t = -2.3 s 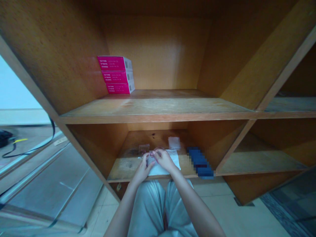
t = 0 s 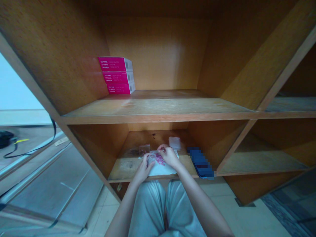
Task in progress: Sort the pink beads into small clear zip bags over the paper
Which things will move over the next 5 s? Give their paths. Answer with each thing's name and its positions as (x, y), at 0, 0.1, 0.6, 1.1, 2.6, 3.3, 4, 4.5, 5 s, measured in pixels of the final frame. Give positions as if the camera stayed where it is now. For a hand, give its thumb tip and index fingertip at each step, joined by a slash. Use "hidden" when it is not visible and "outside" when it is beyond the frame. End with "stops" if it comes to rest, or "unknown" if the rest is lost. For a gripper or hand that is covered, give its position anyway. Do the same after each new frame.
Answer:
small clear zip bag: (151, 159) (151, 159) (151, 159) (151, 160) (150, 160) (150, 160) (150, 159) (142, 152) (140, 146)
left hand: (153, 162)/(151, 155) (153, 162)/(151, 155) (153, 162)/(151, 155) (153, 162)/(151, 155) (153, 163)/(151, 155) (153, 162)/(151, 155) (153, 162)/(151, 155) (141, 151)/(145, 147) (139, 144)/(146, 140)
right hand: (160, 150)/(158, 150) (158, 151)/(155, 152) (159, 149)/(155, 150) (171, 156)/(168, 157) (169, 155)/(167, 156) (153, 154)/(152, 156) (164, 152)/(162, 153) (171, 153)/(169, 154) (170, 153)/(168, 154)

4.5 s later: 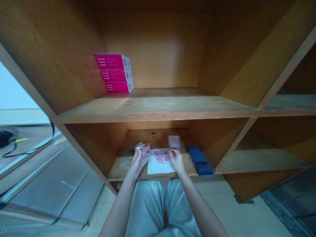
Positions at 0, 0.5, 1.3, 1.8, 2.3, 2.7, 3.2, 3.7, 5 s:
small clear zip bag: (142, 151) (139, 145) (139, 145) (140, 147) (141, 153) (144, 154) (147, 157) (149, 159) (150, 158)
left hand: (140, 150)/(144, 146) (138, 143)/(146, 139) (139, 144)/(145, 140) (142, 148)/(145, 144) (143, 152)/(145, 148) (146, 155)/(146, 150) (152, 160)/(149, 151) (154, 163)/(151, 153) (155, 163)/(152, 153)
right hand: (170, 152)/(168, 153) (170, 152)/(168, 153) (171, 153)/(168, 155) (170, 157)/(169, 158) (170, 158)/(169, 159) (170, 158)/(170, 158) (167, 150)/(166, 150) (152, 153)/(149, 152) (162, 151)/(161, 151)

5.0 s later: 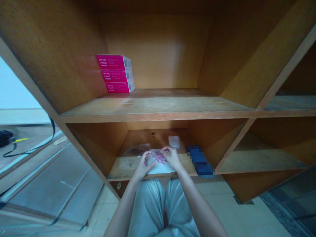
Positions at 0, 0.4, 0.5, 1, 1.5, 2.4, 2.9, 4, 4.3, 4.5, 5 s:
small clear zip bag: (150, 158) (150, 158) (150, 158) (152, 154) (153, 155) (155, 162) (154, 163) stops
left hand: (155, 163)/(152, 153) (155, 163)/(151, 153) (154, 162)/(151, 153) (157, 157)/(151, 151) (159, 158)/(152, 151) (153, 154)/(153, 154) (153, 156)/(153, 156) (156, 159)/(156, 159) (156, 159)/(156, 159) (155, 159)/(155, 158) (153, 157)/(155, 159)
right hand: (162, 151)/(161, 151) (156, 153)/(155, 156) (161, 152)/(160, 155) (163, 154)/(162, 157) (163, 154)/(161, 157) (163, 154)/(161, 157) (160, 156)/(158, 158) (158, 160)/(157, 161) (158, 160)/(157, 161) (158, 158)/(158, 159) (159, 157)/(157, 159)

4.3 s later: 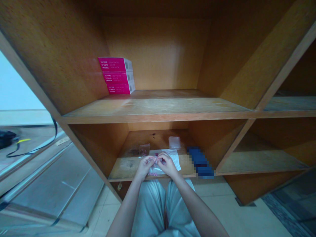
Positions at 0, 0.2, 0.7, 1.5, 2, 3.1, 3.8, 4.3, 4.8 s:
small clear zip bag: (155, 167) (155, 166) (155, 166) (155, 164) (155, 164) (155, 166) (156, 164) (145, 148) (144, 148)
left hand: (156, 160)/(156, 160) (155, 159)/(155, 159) (153, 158)/(155, 160) (152, 158)/(154, 157) (151, 156)/(155, 154) (155, 159)/(156, 159) (154, 159)/(156, 160) (143, 149)/(144, 147) (142, 148)/(141, 144)
right hand: (158, 160)/(157, 162) (159, 159)/(158, 160) (159, 158)/(158, 160) (160, 156)/(159, 161) (161, 156)/(159, 161) (158, 160)/(157, 162) (162, 155)/(159, 160) (163, 154)/(160, 154) (164, 154)/(160, 156)

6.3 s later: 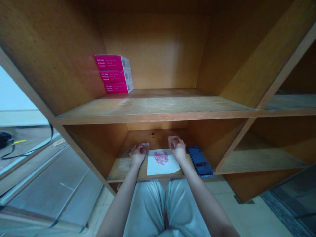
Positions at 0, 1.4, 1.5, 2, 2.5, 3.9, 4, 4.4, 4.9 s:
small clear zip bag: (173, 142) (165, 153) (162, 153) (159, 155) (155, 158) (153, 158) (153, 158) (153, 159) (152, 161)
left hand: (144, 149)/(143, 148) (152, 147)/(150, 144) (155, 147)/(152, 145) (154, 156)/(154, 157) (154, 155)/(156, 157) (150, 161)/(152, 164) (150, 161)/(151, 164) (152, 162)/(153, 166) (153, 169)/(155, 153)
right hand: (172, 143)/(170, 141) (164, 156)/(166, 156) (162, 159)/(164, 160) (163, 157)/(163, 154) (159, 162)/(157, 158) (156, 159)/(153, 158) (156, 159)/(152, 160) (155, 160)/(149, 163) (151, 165)/(150, 159)

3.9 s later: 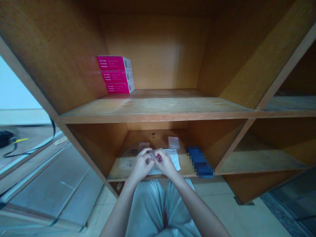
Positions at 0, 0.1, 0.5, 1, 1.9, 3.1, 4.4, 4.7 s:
left hand: (151, 160)/(152, 164) (151, 160)/(151, 164) (153, 161)/(153, 165) (154, 169)/(156, 152) (153, 160)/(152, 150) (155, 161)/(150, 154) stops
right hand: (156, 159)/(154, 158) (156, 158)/(153, 159) (155, 159)/(150, 162) (151, 164)/(150, 159) (167, 151)/(166, 151) (169, 154)/(167, 156) unknown

